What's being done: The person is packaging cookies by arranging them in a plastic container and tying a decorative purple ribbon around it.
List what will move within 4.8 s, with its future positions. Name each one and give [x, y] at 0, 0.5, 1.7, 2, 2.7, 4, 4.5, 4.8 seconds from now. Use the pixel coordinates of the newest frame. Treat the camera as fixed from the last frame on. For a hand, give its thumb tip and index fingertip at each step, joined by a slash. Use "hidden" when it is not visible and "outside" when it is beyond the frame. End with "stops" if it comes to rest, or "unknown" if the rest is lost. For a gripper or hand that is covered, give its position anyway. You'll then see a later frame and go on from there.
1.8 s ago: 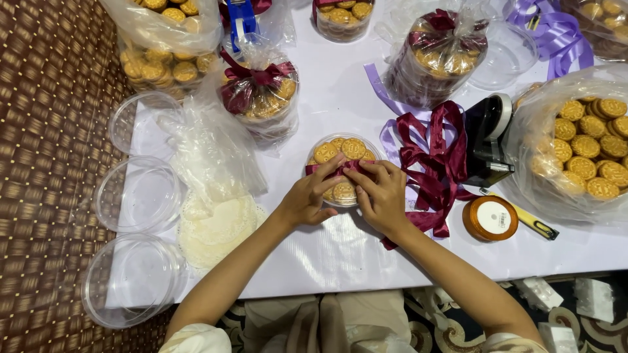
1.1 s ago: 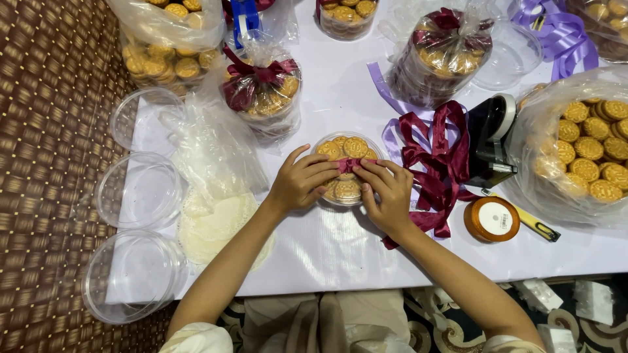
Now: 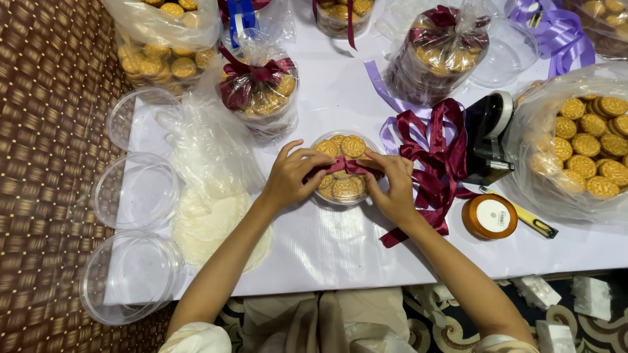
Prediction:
maroon satin ribbon strip: [343, 165] [304, 165] [301, 163] [335, 163] [347, 164] [347, 162] [340, 164] [341, 163]
left hand: [326, 171]/[331, 160] [292, 150]/[299, 149] [290, 147]/[294, 150] [318, 159]/[325, 170] [329, 187]/[336, 167] [332, 195]/[341, 162] [331, 192]/[338, 166] [331, 188]/[338, 167]
right hand: [368, 173]/[369, 152] [414, 154]/[424, 141] [418, 155]/[427, 146] [372, 168]/[374, 170] [368, 176]/[366, 165] [366, 174]/[361, 166] [469, 146]/[460, 141] [525, 144]/[518, 143]

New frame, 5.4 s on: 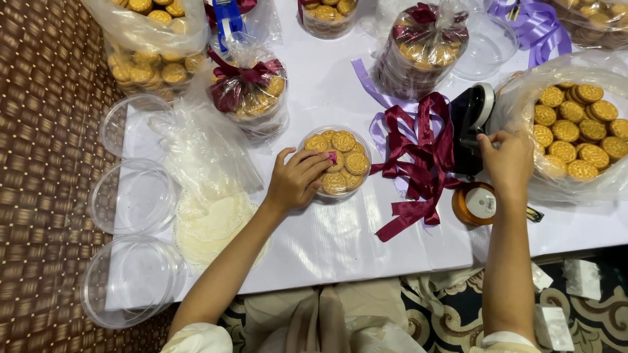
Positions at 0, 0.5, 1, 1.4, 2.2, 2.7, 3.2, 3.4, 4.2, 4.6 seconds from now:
piece of clear tape: hidden [485, 139] [485, 161] [483, 164] [401, 138] [338, 147] [333, 156] stops
right hand: [482, 134]/[484, 145] [486, 140]/[487, 153] [484, 162]/[485, 170] [481, 165]/[484, 169] [405, 137]/[400, 142] [341, 145]/[341, 149] [335, 152]/[337, 155] [334, 153]/[337, 155] [332, 162]/[335, 156] [333, 159]/[335, 153]

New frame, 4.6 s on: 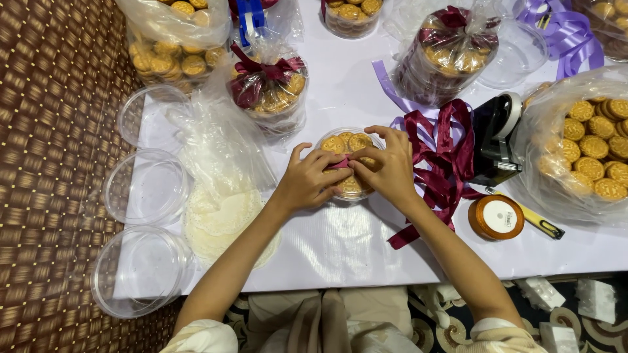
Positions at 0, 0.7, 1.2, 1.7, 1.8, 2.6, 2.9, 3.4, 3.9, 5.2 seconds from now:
maroon satin ribbon strip: [341, 162] [341, 161] [343, 161] [345, 161] [345, 161] [345, 161] [346, 161] [352, 162] [353, 161] [362, 162]
right hand: [351, 163]/[353, 157] [349, 165]/[357, 132] [357, 143]/[358, 132] [402, 155]/[404, 146] [401, 176]/[404, 157] [394, 157]/[390, 150] [392, 149]/[389, 130] [369, 164]/[371, 162] [368, 168]/[362, 166] [415, 148]/[400, 156]

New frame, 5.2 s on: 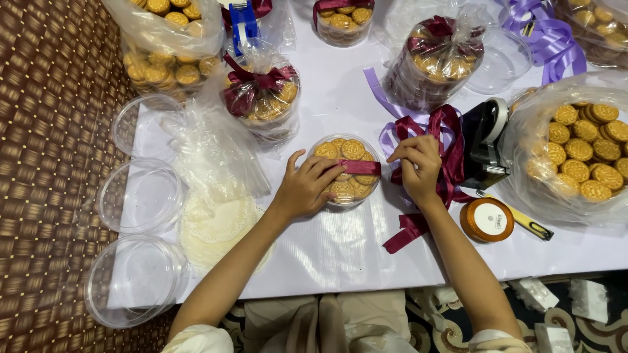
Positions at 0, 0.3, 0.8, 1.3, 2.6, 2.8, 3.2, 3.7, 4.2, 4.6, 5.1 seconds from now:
left hand: [339, 199]/[344, 167] [340, 199]/[344, 167] [339, 199]/[345, 166] [336, 187]/[344, 167] stops
right hand: [405, 154]/[391, 161] [395, 161]/[377, 162] [387, 158]/[377, 154] [377, 156]/[366, 143] [367, 159]/[362, 145] [367, 160]/[362, 146] [368, 157]/[362, 143] [372, 167]/[359, 168] [365, 173]/[357, 172] [367, 173]/[361, 171] [508, 140]/[497, 149]

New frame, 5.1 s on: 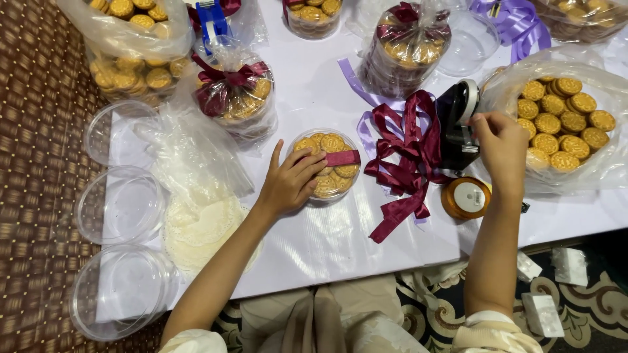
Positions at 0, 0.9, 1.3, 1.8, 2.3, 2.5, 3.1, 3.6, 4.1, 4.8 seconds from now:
piece of clear tape: hidden hidden [466, 130] [468, 154] [468, 156] [467, 156] [475, 149] [336, 140] [331, 151] [326, 153]
right hand: [477, 118]/[468, 128] [468, 121]/[467, 127] [467, 130]/[472, 133] [471, 153]/[468, 159] [468, 155]/[471, 159] [467, 156]/[470, 158] [476, 148]/[477, 148] [341, 135]/[336, 137] [334, 147]/[346, 114] [331, 151]/[326, 148]

